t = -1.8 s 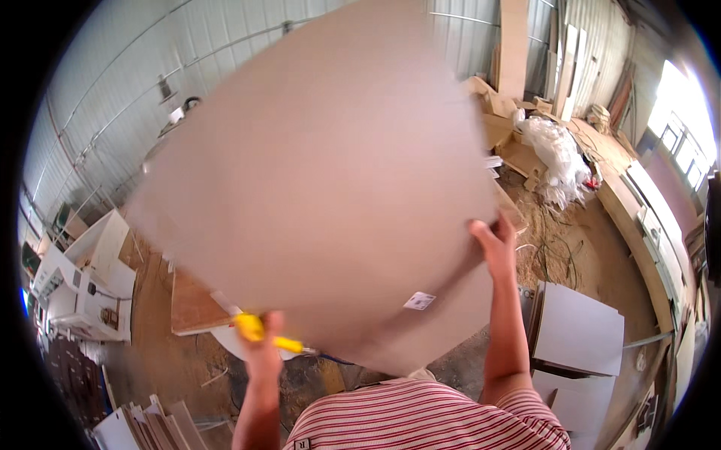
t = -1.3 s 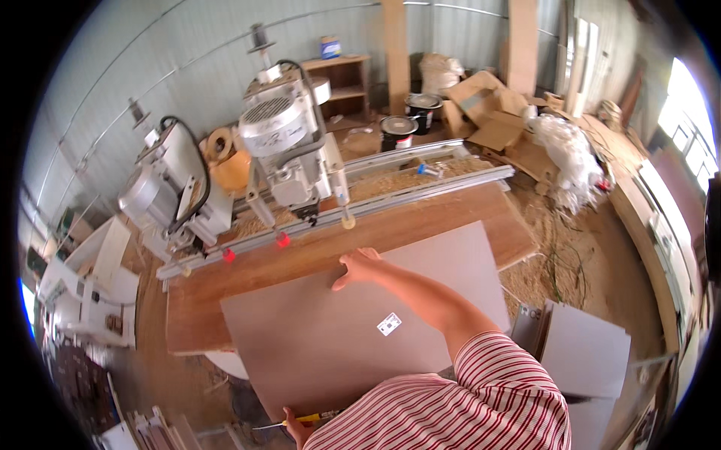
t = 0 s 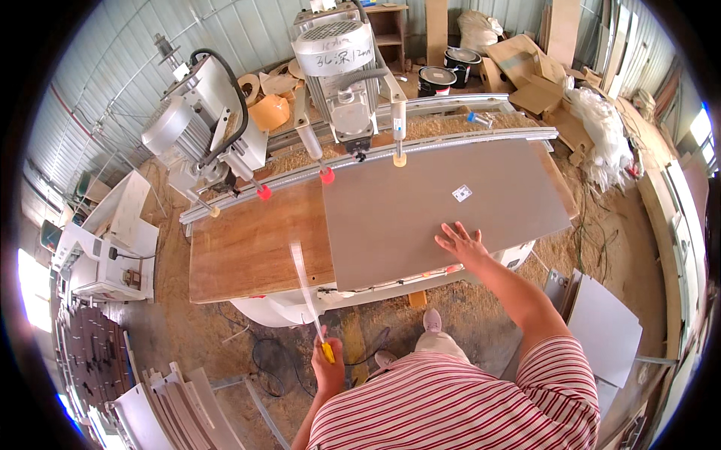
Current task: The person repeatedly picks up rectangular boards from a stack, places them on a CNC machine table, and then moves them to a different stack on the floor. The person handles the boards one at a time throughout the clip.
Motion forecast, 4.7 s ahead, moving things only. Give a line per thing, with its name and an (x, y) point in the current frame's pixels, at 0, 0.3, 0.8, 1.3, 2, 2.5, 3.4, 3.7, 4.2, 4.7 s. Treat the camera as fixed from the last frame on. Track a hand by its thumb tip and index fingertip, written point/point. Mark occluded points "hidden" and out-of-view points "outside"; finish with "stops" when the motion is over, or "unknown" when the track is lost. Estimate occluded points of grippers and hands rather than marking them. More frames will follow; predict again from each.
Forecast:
brown laminated board: (442, 210) (444, 210) (444, 209) (444, 208) (441, 211) (415, 218) (308, 237) stops
yellow air blow gun with long nozzle: (328, 351) (337, 363) (334, 363) (340, 368) (333, 359) (337, 353) (293, 386) (298, 383) stops
left hand: (339, 345)/(326, 331) (347, 364)/(339, 350) (345, 363)/(340, 351) (353, 370)/(350, 361) (346, 352)/(344, 345) (353, 348)/(350, 340) (307, 385)/(304, 377) (309, 381)/(309, 374) (313, 380)/(315, 377) (313, 385)/(315, 385)
right hand: (464, 258)/(437, 237) (457, 263)/(438, 232) (457, 267)/(436, 234) (464, 269)/(467, 258) (526, 232)/(520, 235) (495, 245)/(492, 248) (347, 277)/(344, 280) (346, 276)/(343, 281) (346, 277)/(346, 283) (391, 300)/(390, 306)

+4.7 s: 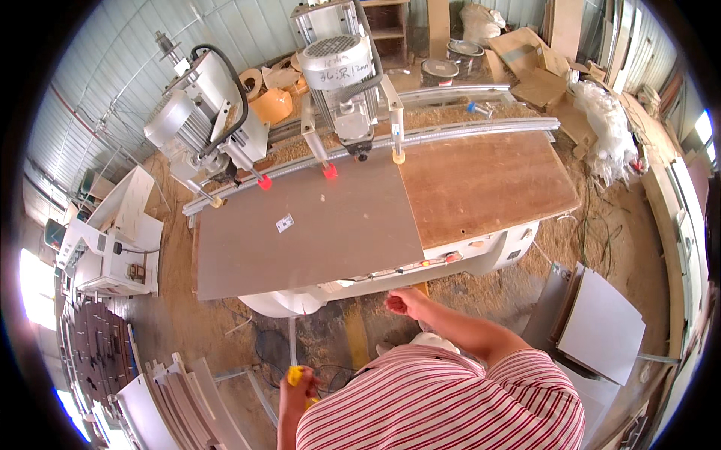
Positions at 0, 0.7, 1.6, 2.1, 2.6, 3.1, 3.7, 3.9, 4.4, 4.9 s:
brown laminated board: (309, 228) (313, 228) (350, 277) (260, 343) (181, 414) (149, 429) (137, 425) stops
yellow air blow gun with long nozzle: (295, 376) (289, 369) (341, 342) (283, 420) (233, 447) outside outside outside outside (335, 417)
left hand: (309, 373)/(311, 373) (301, 359)/(302, 359) (329, 331)/(329, 331) (273, 412)/(271, 410) (221, 442)/(220, 440) (207, 443)/outside outside outside outside (347, 418)/(347, 417)
right hand: (390, 290)/(389, 296) (422, 250)/(413, 262) (493, 232)/(493, 233) (393, 249)/(397, 243) (214, 360)/(216, 358) (176, 403)/(181, 409) (223, 379)/(229, 379) (277, 357)/(282, 357) (353, 376)/(357, 376) (439, 372)/(438, 377)

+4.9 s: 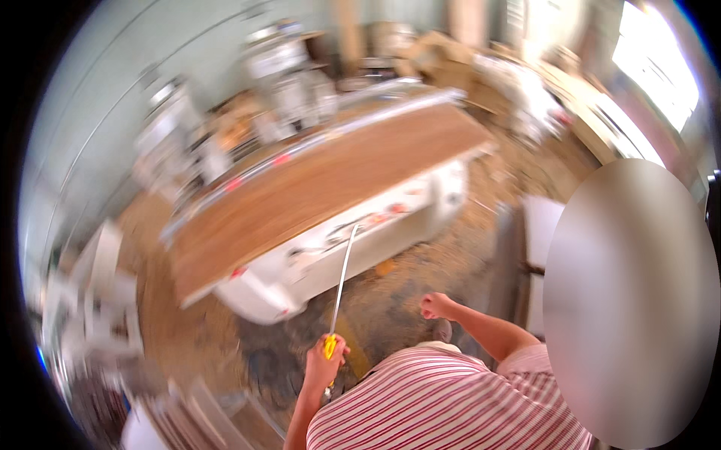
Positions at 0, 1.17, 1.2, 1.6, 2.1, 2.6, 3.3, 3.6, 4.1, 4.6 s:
brown laminated board: (541, 231) (541, 231) (541, 231) (587, 219) (614, 202) (622, 194) (579, 178) (584, 134) (482, 81) (370, 156)
yellow air blow gun with long nozzle: (330, 346) (456, 215) (458, 216) (464, 228) (514, 229) (533, 200) (494, 106) (441, 204) (372, 234) (318, 311)
left hand: (342, 343)/(342, 345) (465, 228)/(458, 232) (465, 224)/(458, 228) (470, 236)/(466, 235) (518, 240)/(517, 234) (540, 216)/(538, 203) (519, 183)/(493, 169) (469, 218)/(446, 212) (400, 231)/(382, 219) (297, 298)/(299, 296)
right hand: (419, 304)/(421, 311) (510, 279)/(508, 284) (512, 277)/(509, 282) (523, 264)/(520, 269) (546, 269)/(547, 277) (560, 220)/(549, 225) (538, 238)/(520, 234) (552, 215)/(534, 214) (536, 142)/(519, 135) (358, 136)/(377, 143)

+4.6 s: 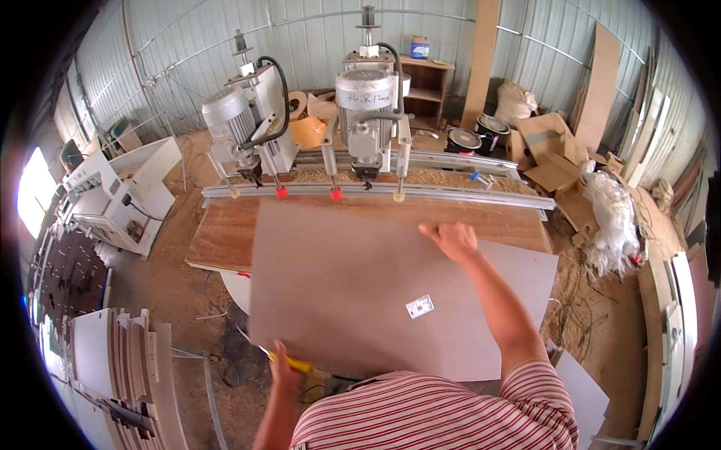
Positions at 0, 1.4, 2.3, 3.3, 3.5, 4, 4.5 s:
brown laminated board: (394, 295) (432, 243) (424, 250) (432, 247) (431, 249) (431, 251) (365, 236)
yellow air blow gun with long nozzle: (288, 361) (311, 340) (296, 362) (302, 360) (312, 357) (307, 338) (304, 341)
left hand: (276, 341)/(283, 337) (324, 336)/(321, 333) (305, 362)/(304, 356) (316, 361)/(318, 359) (325, 356)/(327, 354) (321, 335)/(321, 332) (319, 343)/(320, 338)
right hand: (421, 229)/(439, 242) (442, 293)/(420, 276) (420, 301)/(424, 270) (516, 292)/(530, 286) (527, 289)/(545, 286) (528, 288)/(543, 288) (444, 295)/(465, 277)

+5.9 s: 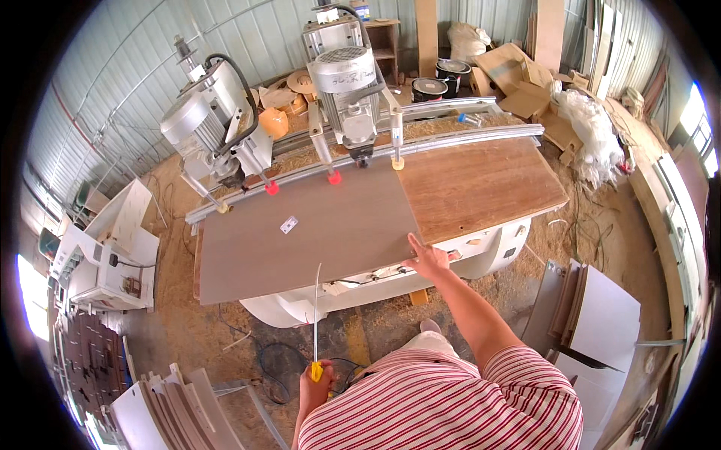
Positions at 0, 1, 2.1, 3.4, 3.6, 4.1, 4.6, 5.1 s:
brown laminated board: (309, 231) (326, 223) (354, 270) (157, 443) (144, 441) (128, 435) (135, 442) hidden
yellow air blow gun with long nozzle: (317, 371) (349, 375) (336, 337) outside outside outside outside (308, 421)
left hand: (330, 368)/(330, 366) (365, 379)/(368, 371) (324, 324)/(327, 325) outside outside outside outside/(214, 446) (321, 424)/(318, 420)
right hand: (403, 264)/(412, 234) (431, 272)/(434, 272) (481, 238)/(480, 242) (196, 392)/(198, 397) (176, 408)/(180, 412) (229, 374)/(233, 374) (367, 373)/(371, 374) (406, 405)/(411, 401)

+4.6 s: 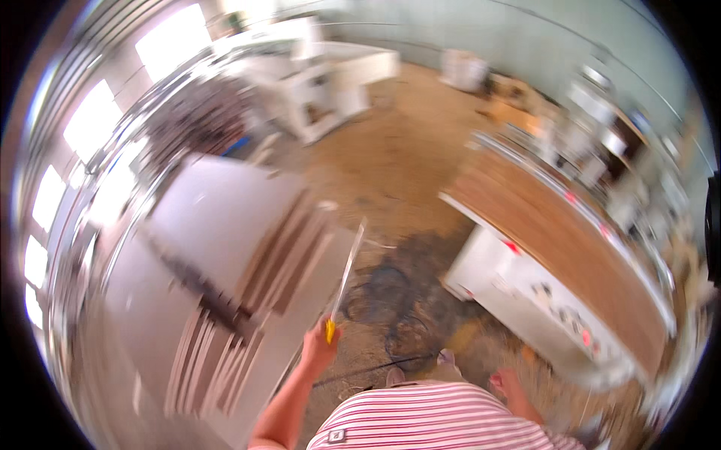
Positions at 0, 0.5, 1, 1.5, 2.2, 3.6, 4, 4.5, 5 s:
yellow air blow gun with long nozzle: (330, 330) (496, 376) outside (508, 448) outside outside outside outside outside
left hand: (338, 331)/(329, 316) (501, 386)/(499, 380) outside outside/(499, 448) outside outside outside outside outside
right hand: (495, 372)/(494, 375) (489, 417)/(491, 417) outside outside outside outside outside outside outside

